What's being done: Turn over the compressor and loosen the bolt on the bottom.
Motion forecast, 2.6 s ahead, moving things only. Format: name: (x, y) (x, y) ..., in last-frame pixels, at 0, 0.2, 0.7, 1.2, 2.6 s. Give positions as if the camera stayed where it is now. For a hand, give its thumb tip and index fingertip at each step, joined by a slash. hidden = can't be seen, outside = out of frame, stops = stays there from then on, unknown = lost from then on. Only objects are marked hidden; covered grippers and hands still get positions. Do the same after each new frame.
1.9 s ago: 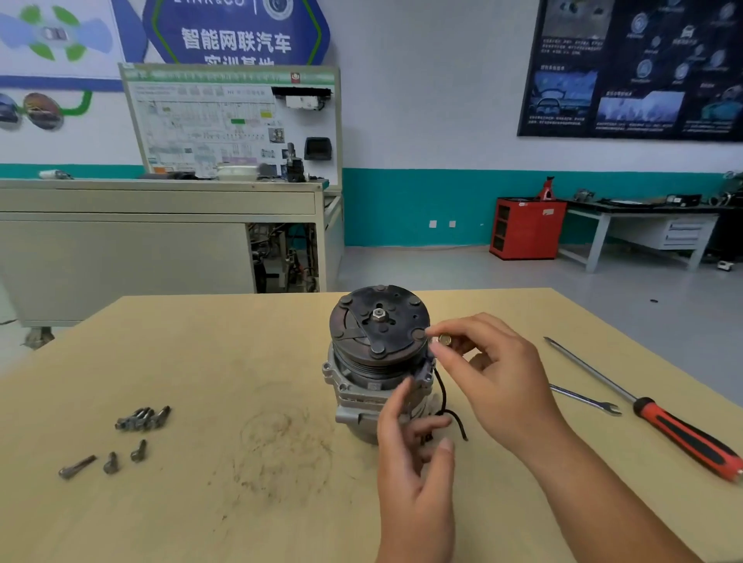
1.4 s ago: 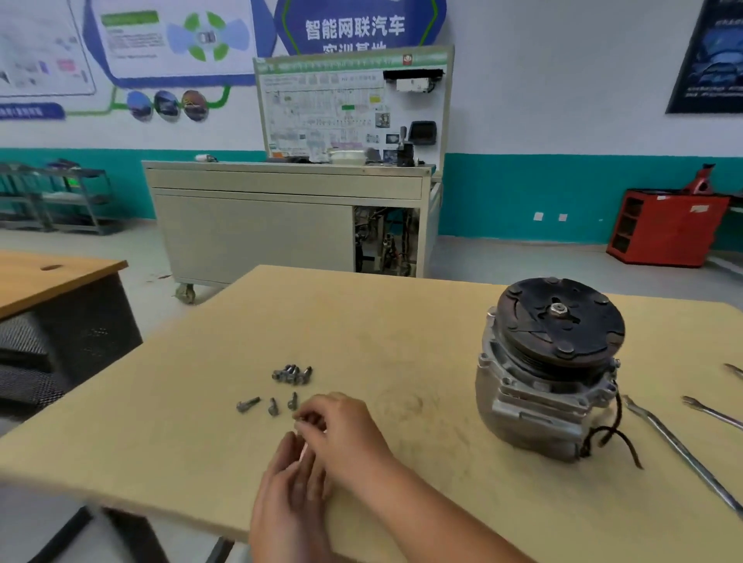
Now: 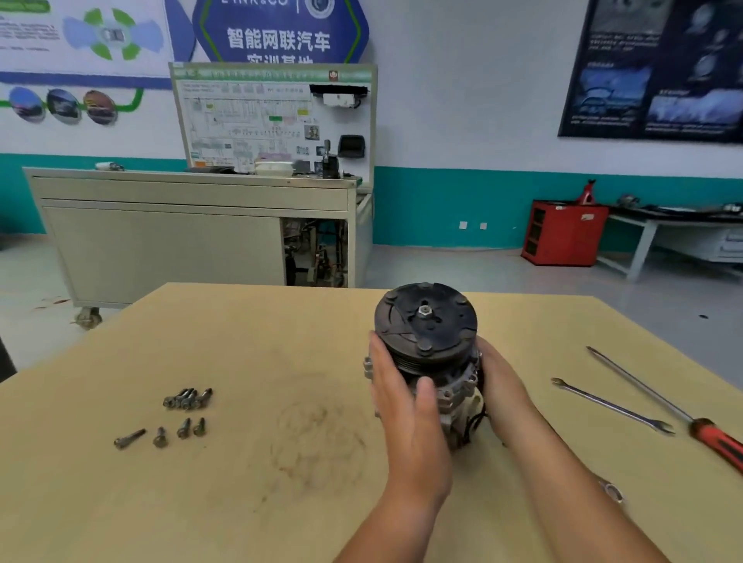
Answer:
gray metal compressor with black pulley: (427, 366) (430, 370) (432, 383) (427, 379) (421, 372)
long offset ring wrench: (569, 455) (569, 455) (569, 455) (569, 455) (543, 469)
left hand: (423, 373)/(379, 328) (391, 334)/(366, 306) (371, 367)/(395, 349) (380, 342)/(382, 322) (400, 397)/(396, 366)
right hand: (465, 341)/(444, 338) (476, 353)/(460, 344) (461, 325)/(443, 315) (461, 343)/(442, 336) (503, 454)/(521, 466)

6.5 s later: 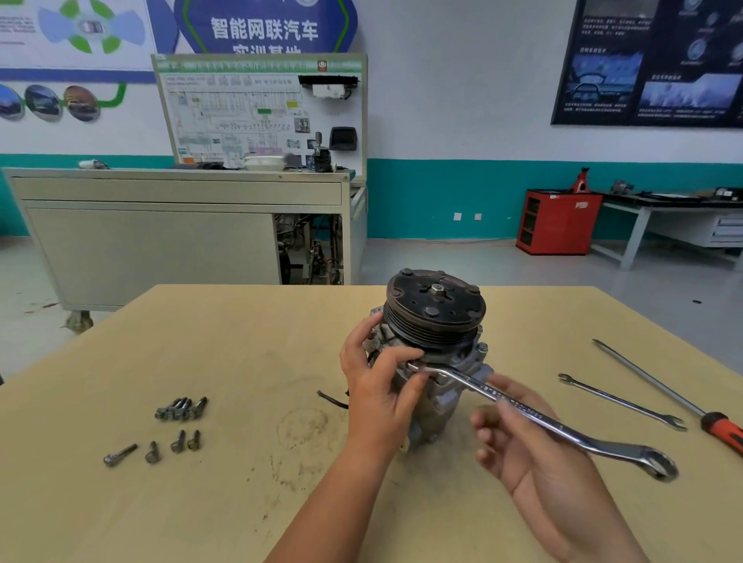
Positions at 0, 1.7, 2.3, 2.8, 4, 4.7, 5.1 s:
long offset ring wrench: (540, 418) (499, 447) (555, 448) (497, 448) (515, 355) (493, 456) (525, 371)
left hand: (425, 362)/(421, 350) (417, 398)/(399, 348) (413, 396)/(402, 346) (412, 395)/(399, 346) (411, 405)/(401, 349) (414, 400)/(400, 349) (399, 399)/(361, 347)
right hand: (495, 408)/(482, 381) (446, 459)/(437, 399) (494, 407)/(476, 371) (441, 401)/(425, 370) (490, 357)/(459, 358) (444, 398)/(419, 372) (494, 357)/(468, 355)

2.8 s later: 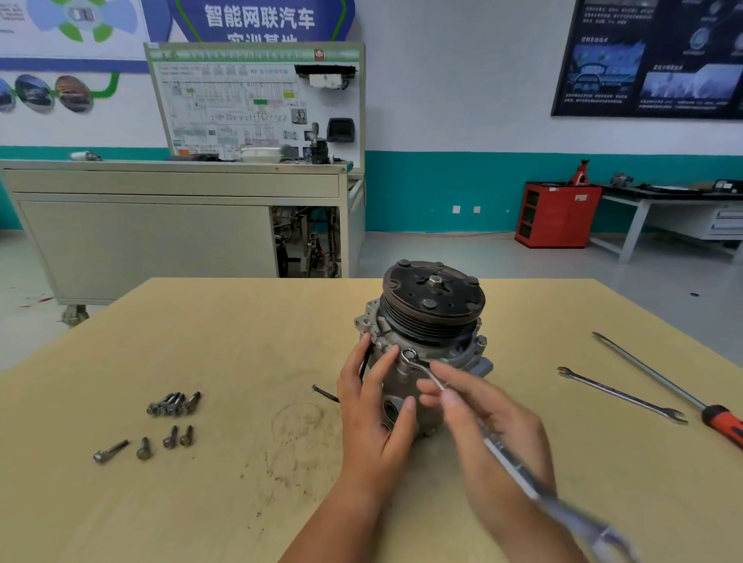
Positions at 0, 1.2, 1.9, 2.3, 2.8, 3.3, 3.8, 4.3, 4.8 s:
long offset ring wrench: (497, 445) (516, 349) (493, 453) (526, 365) (479, 447) (504, 430) (525, 414) (522, 340) (486, 435)
left hand: (409, 390)/(396, 340) (409, 400)/(398, 342) (412, 395)/(397, 342) (396, 394)/(357, 341) (408, 392)/(392, 345) (410, 396)/(397, 346) stops
right hand: (439, 397)/(423, 364) (489, 351)/(458, 352) (442, 394)/(416, 366) (494, 351)/(467, 349) (430, 399)/(412, 364) (449, 381)/(422, 369) (452, 371)/(427, 367) (480, 343)/(452, 343) (420, 386)/(416, 363)

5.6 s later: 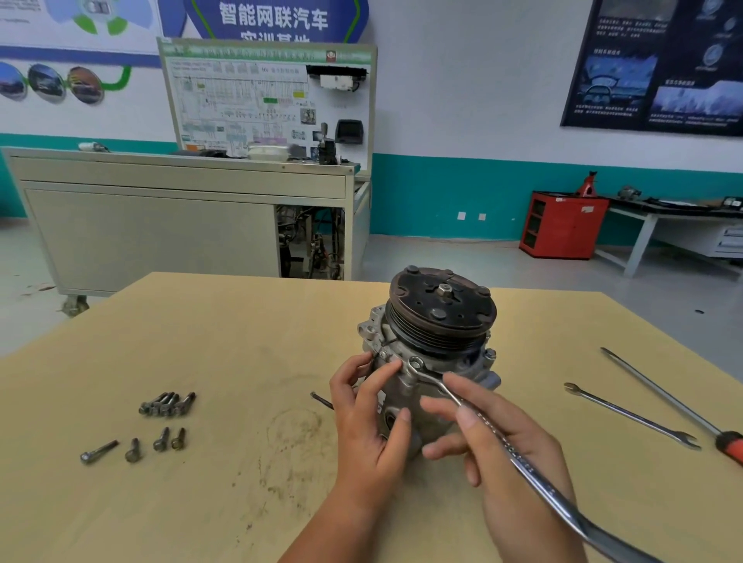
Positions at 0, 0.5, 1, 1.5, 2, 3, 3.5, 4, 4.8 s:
long offset ring wrench: (514, 456) (526, 363) (505, 455) (530, 371) (496, 458) (548, 437) (528, 449) (551, 426) (495, 447)
right hand: (442, 408)/(438, 382) (497, 360)/(475, 367) (451, 402)/(444, 377) (502, 354)/(482, 360) (442, 415)/(419, 376) (472, 397)/(433, 377) (489, 452)/(461, 414) (476, 386)/(446, 380) (442, 421)/(442, 380)

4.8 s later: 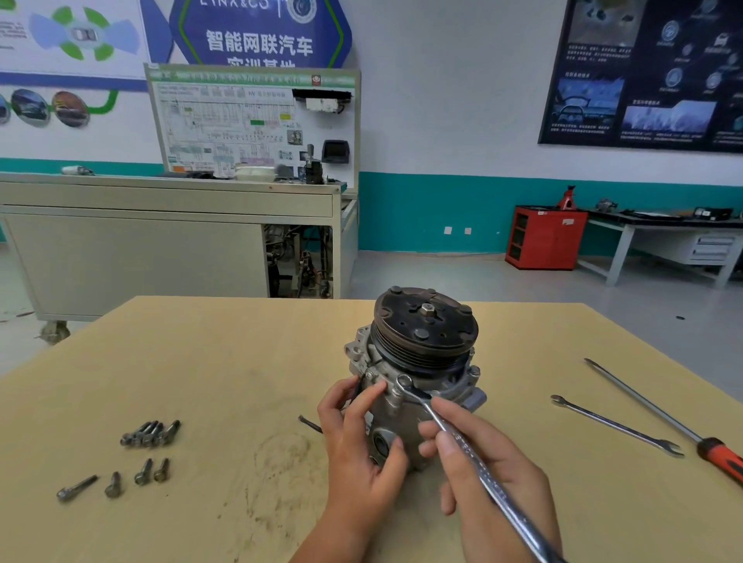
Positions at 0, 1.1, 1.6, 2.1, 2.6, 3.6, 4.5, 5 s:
long offset ring wrench: (479, 468) (530, 430) (512, 458) (528, 400) (506, 468) (505, 475) (490, 480) (496, 500)
left hand: (404, 432)/(390, 378) (395, 433)/(388, 378) (397, 435)/(390, 378) (397, 434)/(388, 377) (396, 434)/(387, 379) (394, 434)/(389, 379) (395, 431)/(387, 377) (388, 424)/(399, 388)
right hand: (427, 443)/(426, 402) (459, 412)/(433, 396) (471, 444)/(458, 394) (471, 405)/(439, 397) (457, 436)/(425, 406) (444, 417)/(421, 400) (429, 426)/(421, 387) (459, 536)/(448, 506)

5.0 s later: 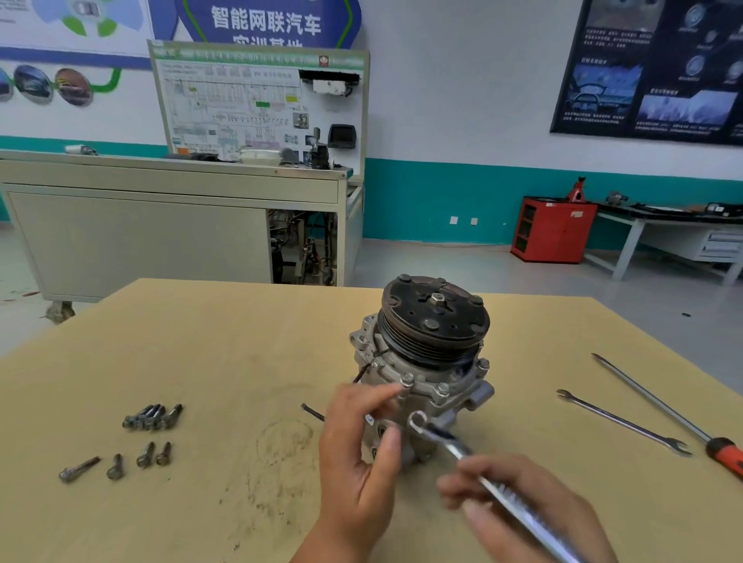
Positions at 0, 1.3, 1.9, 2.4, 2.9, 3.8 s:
gray metal compressor with black pulley: (423, 366) hidden hidden (421, 368) (422, 369) (438, 378)
long offset ring wrench: (506, 497) (308, 453) (346, 408) (551, 399) (491, 503) (605, 398)
right hand: (466, 531)/(456, 501) (363, 375)/(344, 394) (382, 351)/(364, 375) (439, 363)/(477, 393) (473, 449)/(454, 474) (511, 377)/(536, 410)

